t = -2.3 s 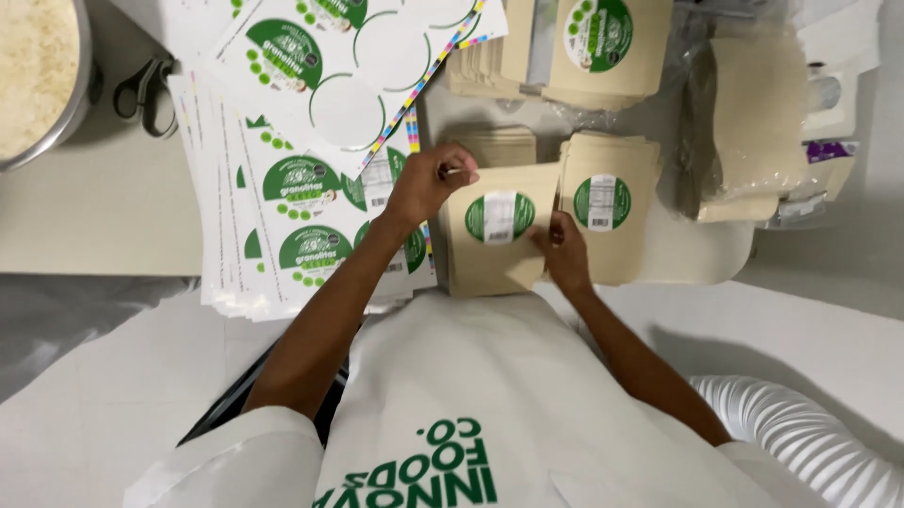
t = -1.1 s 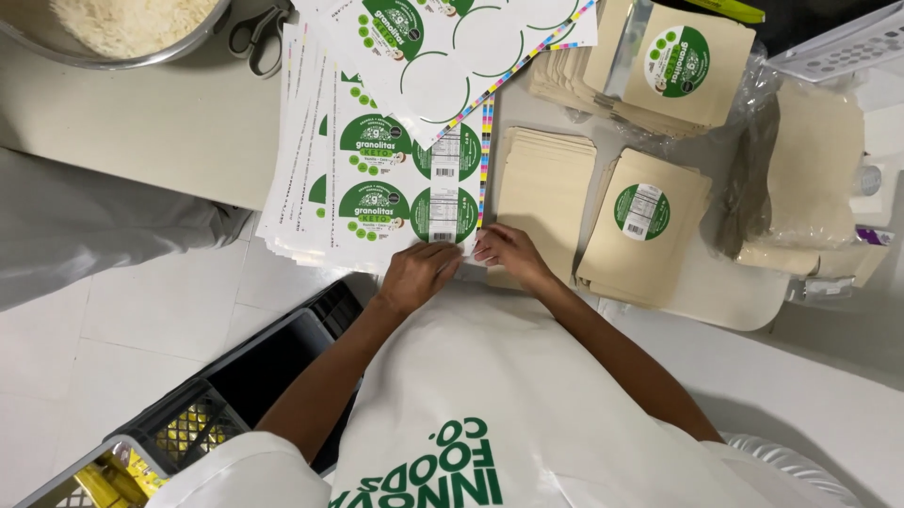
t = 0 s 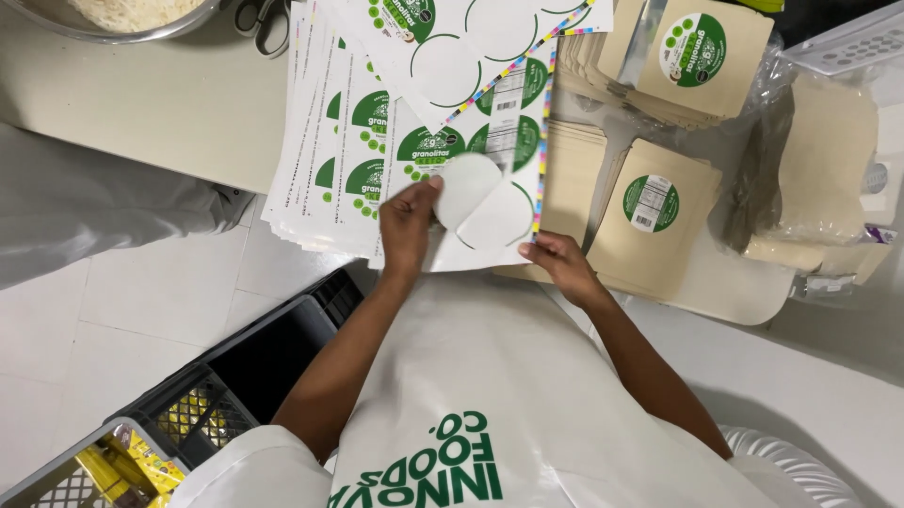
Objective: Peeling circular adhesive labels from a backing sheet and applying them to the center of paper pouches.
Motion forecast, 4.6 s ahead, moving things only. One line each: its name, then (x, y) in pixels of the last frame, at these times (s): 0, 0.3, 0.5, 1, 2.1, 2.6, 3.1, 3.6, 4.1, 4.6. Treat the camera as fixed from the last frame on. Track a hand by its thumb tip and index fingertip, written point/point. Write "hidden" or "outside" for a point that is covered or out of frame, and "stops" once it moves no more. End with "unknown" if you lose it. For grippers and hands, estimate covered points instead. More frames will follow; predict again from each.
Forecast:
kraft paper pouch: (568, 198) (568, 198) (568, 198) (568, 198) (568, 198) (568, 198) (568, 198) (568, 198) (568, 198) (597, 182)
label backing sheet: (466, 162) (472, 164) (475, 161) (514, 171) (575, 142) (520, 57) outside stops
round green nutrition label: (468, 190) (554, 341) (585, 339) stops
round green nutrition label: (506, 143) (506, 143) (506, 143) (545, 169) (464, 314) stops
round green nutrition label: (510, 85) (510, 85) (510, 85) (510, 85) (611, 80) outside (490, 87) (560, 204) (552, 198) (558, 196)
left hand: (439, 179)/(449, 182) (555, 352)/(559, 348) (526, 296)/(543, 265) (536, 188)/(551, 184) (601, 117)/(614, 100) outside (499, 117)/(508, 107) (544, 179)/(534, 180) (527, 187)/(528, 181) (543, 153)/(556, 142)
right hand: (519, 247)/(510, 234) (542, 221)/(538, 221) (532, 206)/(530, 201) (549, 208)/(543, 192) (607, 135)/(600, 125) (587, 60)/(590, 37) (568, 72)/(514, 119) (587, 189)/(580, 210) (575, 177)/(586, 193) (564, 240)/(583, 203)

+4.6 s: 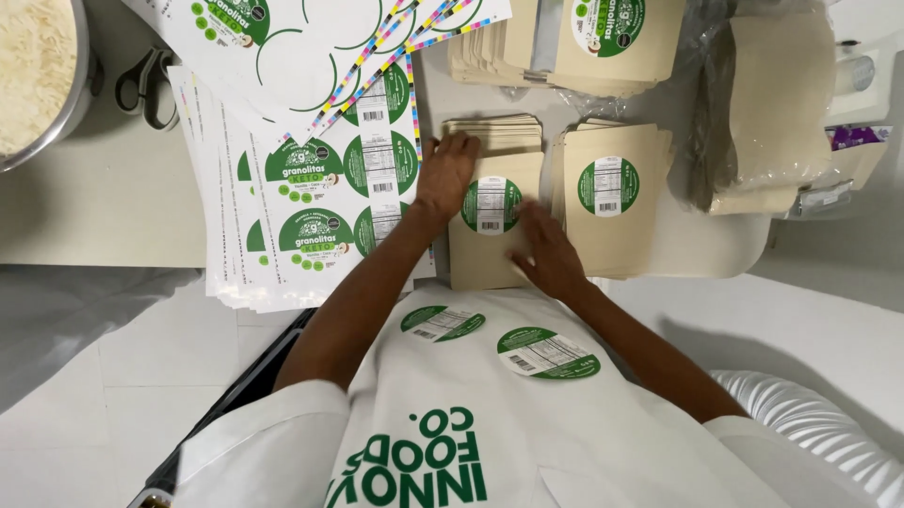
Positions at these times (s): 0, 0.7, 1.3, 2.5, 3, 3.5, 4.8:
kraft paper pouch: (494, 220) (612, 201) (615, 203) (615, 203) hidden hidden hidden
kraft paper pouch: hidden (493, 208) (493, 208) (512, 207) (630, 202) (628, 196) hidden
kraft paper pouch: hidden hidden hidden hidden (495, 199) (495, 199) (613, 188)
round green nutrition label: (548, 353) (548, 353) (548, 353) (548, 353) (539, 275) (493, 190) (613, 172)
round green nutrition label: (442, 323) (452, 307) (494, 201) (508, 195) (630, 184) (627, 180) hidden
round green nutrition label: (490, 205) (607, 190) (609, 189) (609, 189) hidden hidden hidden
left hand: (464, 165)/(474, 151) (432, 286)/(440, 280) (476, 178)/(474, 177) (477, 158)/(468, 139) (510, 253)/(515, 247) (471, 172)/(465, 177) (437, 280)/(410, 199)
right hand: (506, 250)/(517, 207) (603, 213)/(607, 206) (524, 183)/(528, 202) (549, 223)/(551, 216) (634, 205)/(627, 203) (514, 165)/(516, 178) (644, 181)/(676, 173)

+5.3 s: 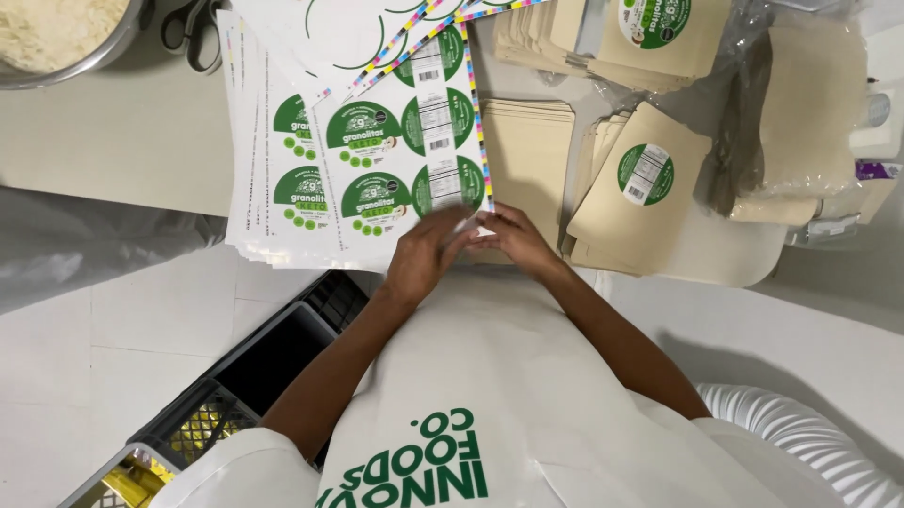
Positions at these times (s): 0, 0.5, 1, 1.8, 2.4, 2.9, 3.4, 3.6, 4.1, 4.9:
label backing sheet: (400, 148) (412, 153) (422, 161) (465, 160) (480, 165) (486, 165) (416, 1) outside outside outside
round green nutrition label: (446, 188) (451, 199) (556, 381) (573, 339) stops
round green nutrition label: (436, 121) (436, 121) (436, 121) (451, 145) (451, 317) stops
round green nutrition label: (429, 58) (429, 58) (429, 58) (429, 58) (429, 58) (528, 74) (231, 38) (335, 86) (525, 198) (512, 174)
left hand: (476, 235)/(471, 215) (441, 219)/(442, 215) (526, 401)/(535, 398) (395, 163)/(399, 150) (476, 159)/(478, 117) (497, 99)/(506, 88) (164, 75)/(164, 53) (277, 106)/(272, 95) (514, 179)/(502, 184) (496, 142)/(500, 118)
right hand: (479, 216)/(468, 207) (466, 236)/(457, 226) (487, 193)/(492, 186) (503, 207)/(499, 188) (517, 160)/(520, 141) (519, 145)/(515, 134) (497, 28)/(515, 48) (483, 25)/(483, 49) (556, 172)/(548, 182) (503, 186)/(508, 155)

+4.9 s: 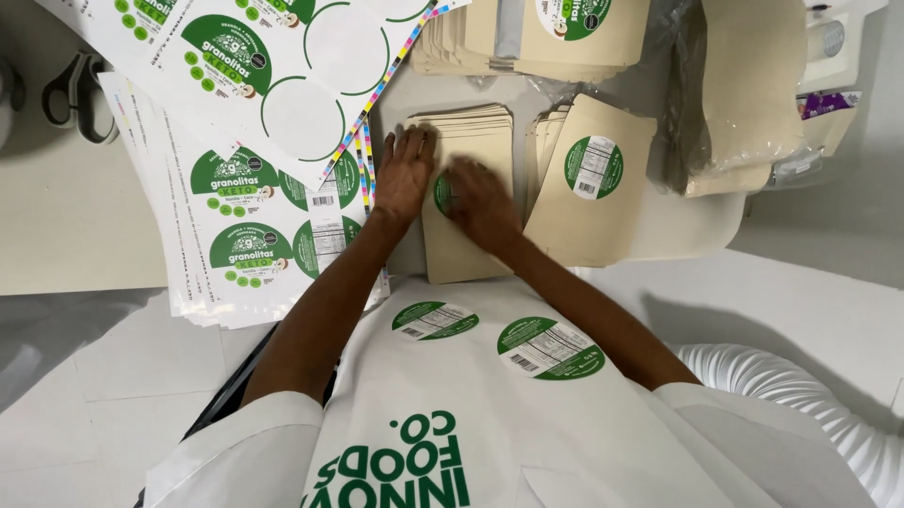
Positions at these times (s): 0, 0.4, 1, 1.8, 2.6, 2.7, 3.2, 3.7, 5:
kraft paper pouch: (469, 202) (472, 210) (599, 185) (598, 182) hidden hidden hidden hidden hidden
kraft paper pouch: hidden hidden (468, 198) (468, 198) (592, 171) (603, 175) (602, 180) (602, 180) hidden
kraft paper pouch: hidden hidden hidden hidden (467, 198) (467, 198) (467, 198) (467, 198) (593, 181)
label backing sheet: (290, 42) (290, 42) (290, 42) (290, 42) (290, 42) (290, 42) (290, 42) (290, 42) (256, 7)
round green nutrition label: (549, 349) (549, 349) (549, 349) (549, 349) (549, 349) (545, 367) (484, 217) (468, 184) (596, 158)
round green nutrition label: (435, 320) (435, 320) (419, 256) (465, 184) (588, 156) (603, 157) (600, 161) (600, 161) hidden
round green nutrition label: (455, 192) (467, 192) (592, 164) (592, 163) hidden hidden hidden hidden hidden
left hand: (432, 162)/(432, 136) (437, 161)/(436, 146) (399, 249)/(400, 245) (442, 169)/(429, 155) (536, 308)/(525, 316) (546, 357)/(533, 349) (454, 197)/(457, 206) (445, 169)/(441, 163) (306, 100)/(267, 50)
right hand: (447, 209)/(446, 177) (487, 225)/(510, 183) (575, 190)/(577, 188) (483, 157)/(503, 161) (625, 207)/(631, 188) (643, 199)/(657, 185) (518, 188)/(506, 205) (487, 154)/(492, 169) (644, 190)/(663, 182)

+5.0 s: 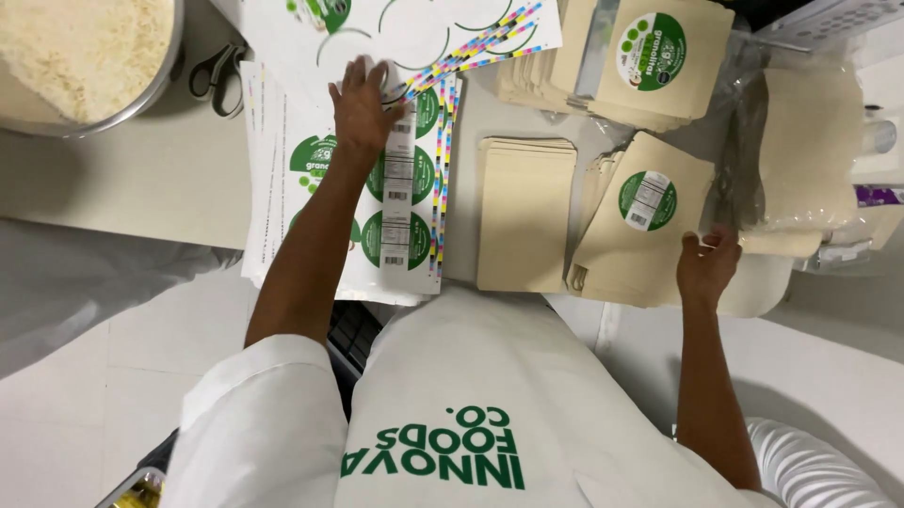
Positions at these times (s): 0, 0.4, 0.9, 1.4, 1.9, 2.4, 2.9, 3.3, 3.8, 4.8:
label backing sheet: (388, 28) (348, 91) stops
label backing sheet: (364, 190) (357, 188) (364, 200) (364, 205) (375, 206) (398, 204) (405, 224) (410, 220) (427, 203) (431, 223)
round green nutrition label: (395, 240) (395, 240) (395, 240) (416, 231) (407, 213) (565, 368) stops
round green nutrition label: (401, 174) (401, 174) (401, 174) (401, 174) (401, 174) (401, 174) (447, 209) (453, 206) (403, 164) (459, 336)
round green nutrition label: (407, 113) (407, 113) (407, 113) (407, 113) (407, 113) (407, 113) (407, 113) (407, 113) (407, 113) (469, 124)
left hand: (405, 108)/(384, 64) (417, 304)/(421, 247) (439, 290)/(434, 273) (400, 258)/(402, 250) (359, 236)/(367, 240) (482, 357)/(500, 337) (449, 237)/(453, 227) (450, 238)/(453, 219) (359, 186)/(366, 175) (462, 168)/(468, 156)
right hand: (692, 234)/(711, 229) (548, 235)/(545, 223) (436, 262)/(440, 262) (428, 271)/(421, 259) (443, 248)/(456, 249) (466, 218)/(464, 210) (460, 241)/(452, 231) (466, 235)/(459, 232) (485, 233)/(479, 228) (463, 172)/(456, 165)

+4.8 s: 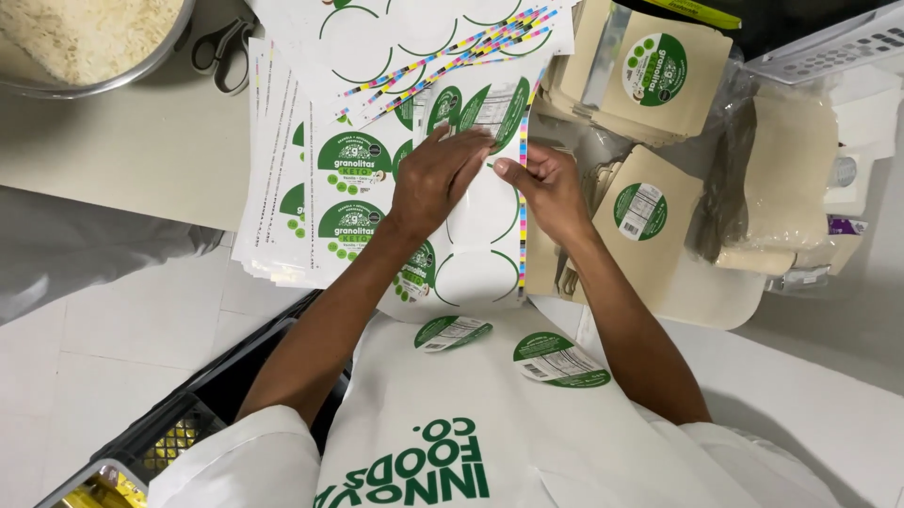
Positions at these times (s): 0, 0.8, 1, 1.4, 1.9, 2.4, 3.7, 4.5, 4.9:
kraft paper pouch: (529, 215) (529, 215) (529, 215) (529, 215) (529, 215) (529, 215) (642, 220) stops
label backing sheet: (459, 205) (487, 148) (499, 124) (430, 47) (418, 52) stops
round green nutrition label: (452, 333) (452, 333) (452, 333) (452, 333) (452, 333) (452, 333) (473, 310) (517, 212) (519, 207)
round green nutrition label: (493, 113) (533, 58) (333, 4) (314, 70) (542, 219) (533, 206) (639, 206) stops
left hand: (489, 154)/(496, 142) (508, 90)/(518, 92) (301, 13)/(296, 2) (274, 105)/(276, 106) (523, 198)/(502, 186) (509, 189)/(509, 185) (486, 270)/(488, 269) (516, 186)/(515, 173) (504, 171)/(511, 154)
right hand: (491, 157)/(484, 150) (539, 131)/(528, 125) (566, 106)/(582, 122) (509, 74)/(505, 74) (560, 201)/(549, 216) (553, 188)/(555, 201) (660, 233)/(684, 220) (553, 180)/(557, 191) (498, 238)/(497, 207)

